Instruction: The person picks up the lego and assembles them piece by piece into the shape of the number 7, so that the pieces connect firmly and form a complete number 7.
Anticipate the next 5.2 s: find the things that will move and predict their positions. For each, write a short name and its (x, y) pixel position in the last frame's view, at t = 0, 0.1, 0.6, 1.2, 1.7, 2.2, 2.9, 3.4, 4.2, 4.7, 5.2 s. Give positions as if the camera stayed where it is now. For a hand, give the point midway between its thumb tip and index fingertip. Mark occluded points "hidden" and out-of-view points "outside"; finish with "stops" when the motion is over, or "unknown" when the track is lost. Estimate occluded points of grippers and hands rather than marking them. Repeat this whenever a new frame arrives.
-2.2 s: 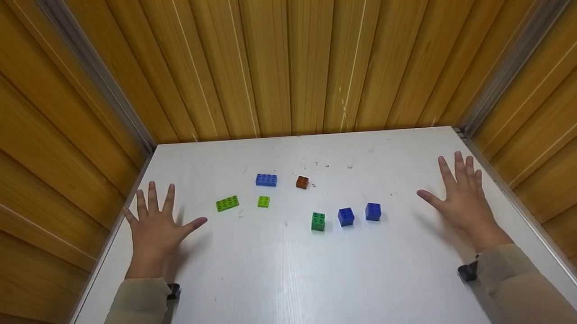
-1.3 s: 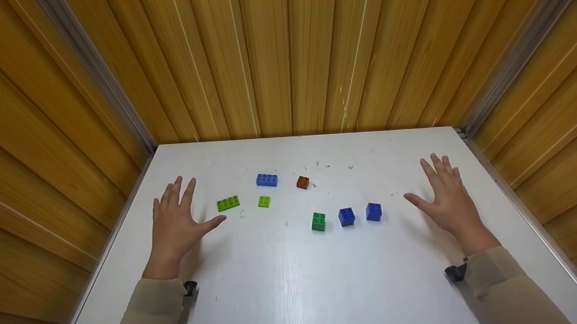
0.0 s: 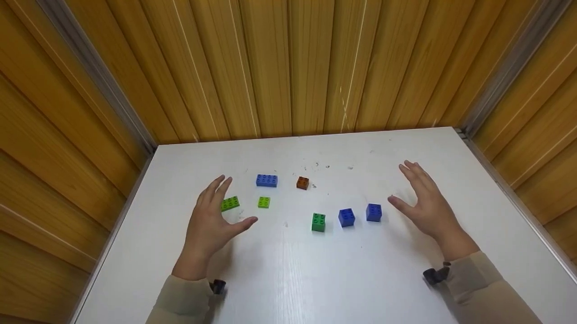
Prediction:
dark green square brick: (318, 222) (318, 222) (318, 222) (318, 222) (318, 222) (318, 222) (318, 222) (319, 222) (319, 224) (318, 228) (318, 235)
left hand: (248, 200) (251, 200) (267, 201) (288, 202) (305, 207) (314, 214) (318, 222) (320, 223) (324, 226) (323, 231) (323, 239)
right hand: (397, 184) (395, 184) (385, 185) (384, 191) (382, 195) (381, 203) (379, 213) stops

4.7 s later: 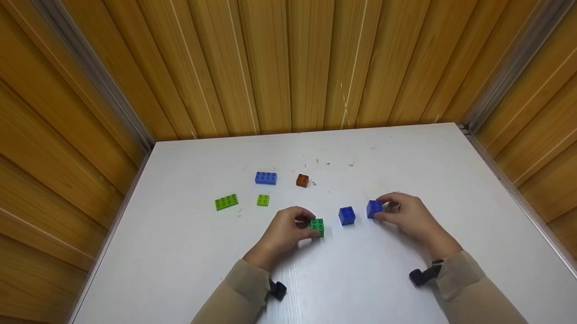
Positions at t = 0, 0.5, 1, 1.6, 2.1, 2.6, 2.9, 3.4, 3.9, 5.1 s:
dark green square brick: (317, 227) (318, 234) (322, 242) (326, 250) (327, 251) (329, 253) (328, 253) (329, 256) (330, 259) hidden
dark blue square brick: (374, 209) (372, 206) (365, 209) (352, 222) (342, 234) (337, 241) (335, 243) (333, 245) stops
left hand: (323, 230) (323, 238) (328, 247) (333, 255) (333, 256) (335, 258) stops
right hand: (380, 211) (377, 210) (369, 214) (356, 227) (346, 240) (342, 248) (340, 249) (338, 251) stops

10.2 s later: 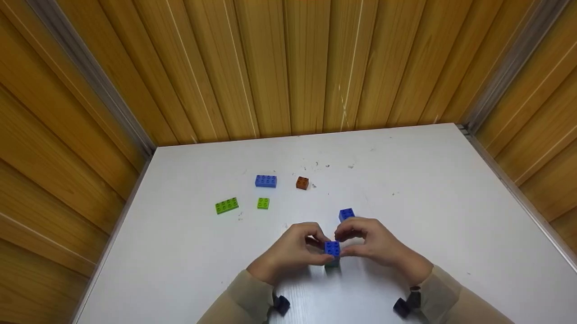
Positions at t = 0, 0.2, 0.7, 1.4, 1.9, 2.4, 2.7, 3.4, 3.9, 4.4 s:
dark blue square brick: (346, 214) (346, 214) (346, 214) (346, 214) (347, 218) (347, 219) (347, 218) (345, 214) (341, 223) (337, 237)
right hand: (342, 247) (346, 235) (356, 215) (358, 213) (356, 219) (355, 222) (355, 220) (353, 218) (349, 226) (345, 240)

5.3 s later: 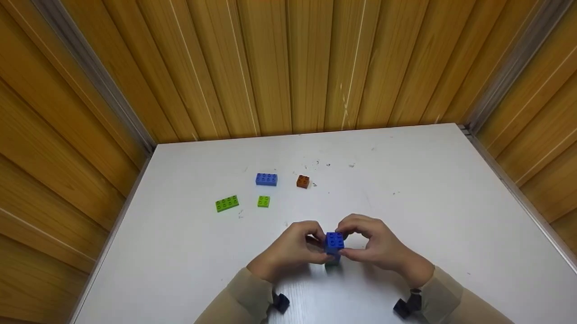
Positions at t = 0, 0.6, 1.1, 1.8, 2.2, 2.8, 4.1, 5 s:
left hand: (333, 255) (334, 255) (336, 256) (337, 256) (337, 256) (338, 250) (313, 229) (237, 200)

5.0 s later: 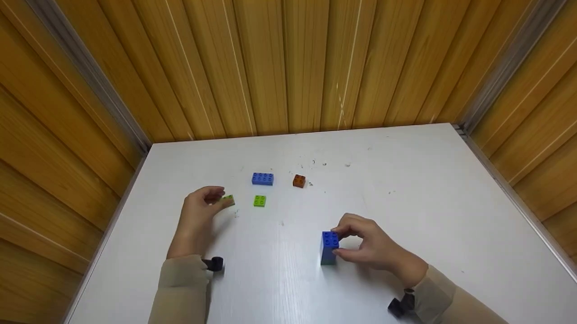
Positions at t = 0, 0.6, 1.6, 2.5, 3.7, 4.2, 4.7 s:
long lime green plate: (225, 202) (223, 203) (229, 199) (280, 209) (325, 238) stops
left hand: (233, 199) (225, 208) (233, 205) (283, 214) (327, 245) stops

